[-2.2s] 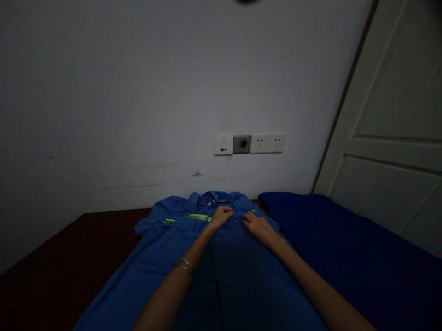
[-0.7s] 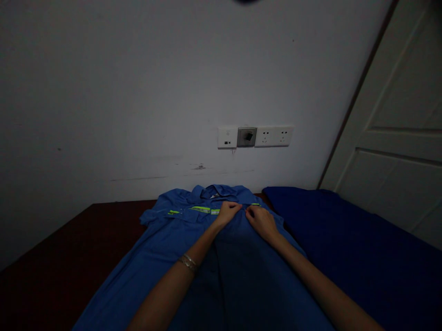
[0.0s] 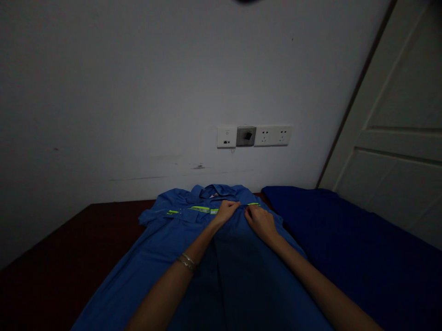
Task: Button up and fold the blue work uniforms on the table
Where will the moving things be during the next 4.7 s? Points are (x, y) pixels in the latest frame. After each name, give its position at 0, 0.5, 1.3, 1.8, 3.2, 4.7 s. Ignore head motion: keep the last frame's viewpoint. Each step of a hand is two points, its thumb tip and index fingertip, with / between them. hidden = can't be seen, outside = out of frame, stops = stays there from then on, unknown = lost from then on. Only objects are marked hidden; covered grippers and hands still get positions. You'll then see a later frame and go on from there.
left hand: (241, 202)/(235, 212) (242, 204)/(243, 212) (243, 207)/(245, 211) (242, 207)/(245, 211) (240, 215)/(244, 214) (241, 213)/(244, 214)

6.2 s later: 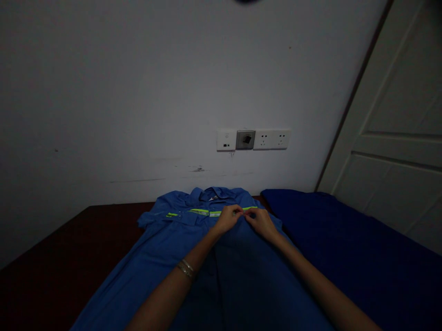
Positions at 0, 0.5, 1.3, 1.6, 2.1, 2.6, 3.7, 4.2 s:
left hand: (241, 213)/(244, 214) (244, 218)/(242, 206) (243, 219)/(241, 207) (243, 219)/(242, 208) (241, 219)/(243, 205) (241, 219)/(244, 206) (247, 221)/(244, 216) (246, 220)/(244, 218)
right hand: (247, 215)/(242, 216) (246, 213)/(243, 213) (249, 210)/(245, 206) (248, 213)/(244, 208) (249, 218)/(245, 214) (249, 217)/(245, 214) (249, 216)/(252, 210) (249, 215)/(254, 210)

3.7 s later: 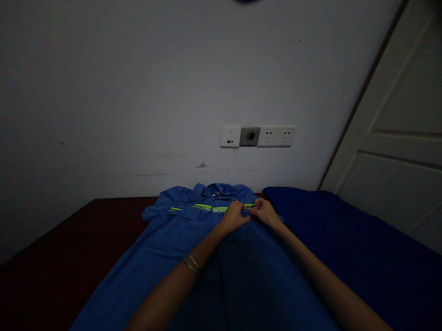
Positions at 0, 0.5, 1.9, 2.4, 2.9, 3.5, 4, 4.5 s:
left hand: (249, 217)/(246, 212) (248, 216)/(246, 214) (247, 218)/(247, 217) (247, 216)/(246, 217) (247, 214)/(246, 216) (246, 215)/(247, 214) (248, 216)/(247, 215) (222, 223)/(227, 221)
right hand: (251, 212)/(255, 207) (252, 211)/(256, 207) (250, 214)/(250, 216) (251, 213)/(251, 213) (250, 210)/(250, 211) (250, 212)/(248, 213) (255, 211)/(250, 211) (248, 213)/(246, 214)

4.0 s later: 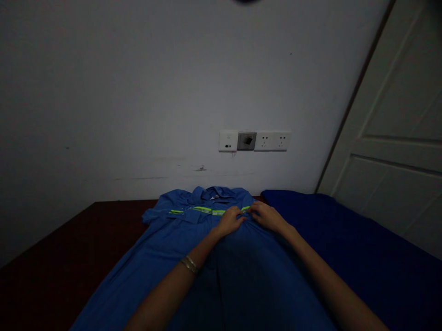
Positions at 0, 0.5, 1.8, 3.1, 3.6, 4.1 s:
blue work shirt with neon stripe: (218, 253) (216, 255) (217, 262) (218, 255) stops
left hand: (246, 219)/(245, 217) (220, 225)/(225, 223) (209, 236)/(210, 239) (213, 232)/(213, 227) (214, 236)/(213, 233) (214, 232)/(215, 228)
right hand: (253, 214)/(248, 214) (245, 215)/(244, 216) (219, 235)/(222, 233) (221, 225)/(221, 228) stops

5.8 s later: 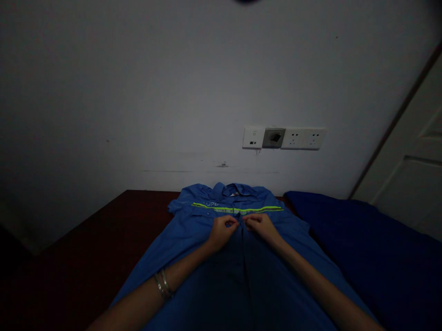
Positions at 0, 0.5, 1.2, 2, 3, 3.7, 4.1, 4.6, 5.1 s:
left hand: (237, 224)/(240, 225) (237, 224)/(240, 225) (235, 225)/(235, 225) (234, 224)/(231, 222) (234, 225)/(234, 226) (238, 226)/(240, 226) stops

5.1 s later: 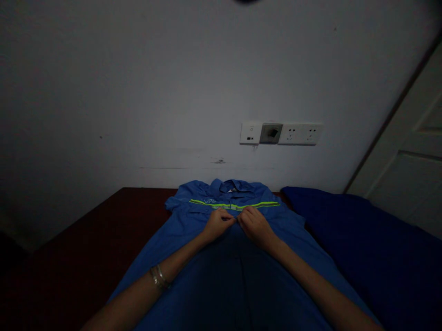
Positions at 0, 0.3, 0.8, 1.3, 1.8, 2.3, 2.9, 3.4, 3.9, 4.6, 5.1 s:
blue work shirt with neon stripe: (239, 246) (238, 246) (239, 245) (239, 245) (239, 246) (239, 247) (240, 259) (241, 269) (241, 279) (239, 284) (241, 285)
left hand: (235, 220)/(236, 224) (236, 220)/(237, 222) (235, 220)/(237, 220) (236, 219)/(237, 219) (236, 219)/(236, 221) (236, 223)/(237, 220) (232, 238)/(237, 240) (235, 264)/(238, 258) (233, 262)/(238, 258) (229, 250)/(233, 249) (234, 257)/(238, 255)
right hand: (240, 220)/(239, 224) (245, 217)/(241, 213) (240, 220)/(238, 221) (241, 219)/(240, 220) (241, 219)/(240, 220) (247, 213)/(244, 212) (248, 227)/(245, 229) (246, 257)/(246, 258) (244, 263)/(246, 264) (248, 264)/(247, 265) (248, 266)/(244, 266)

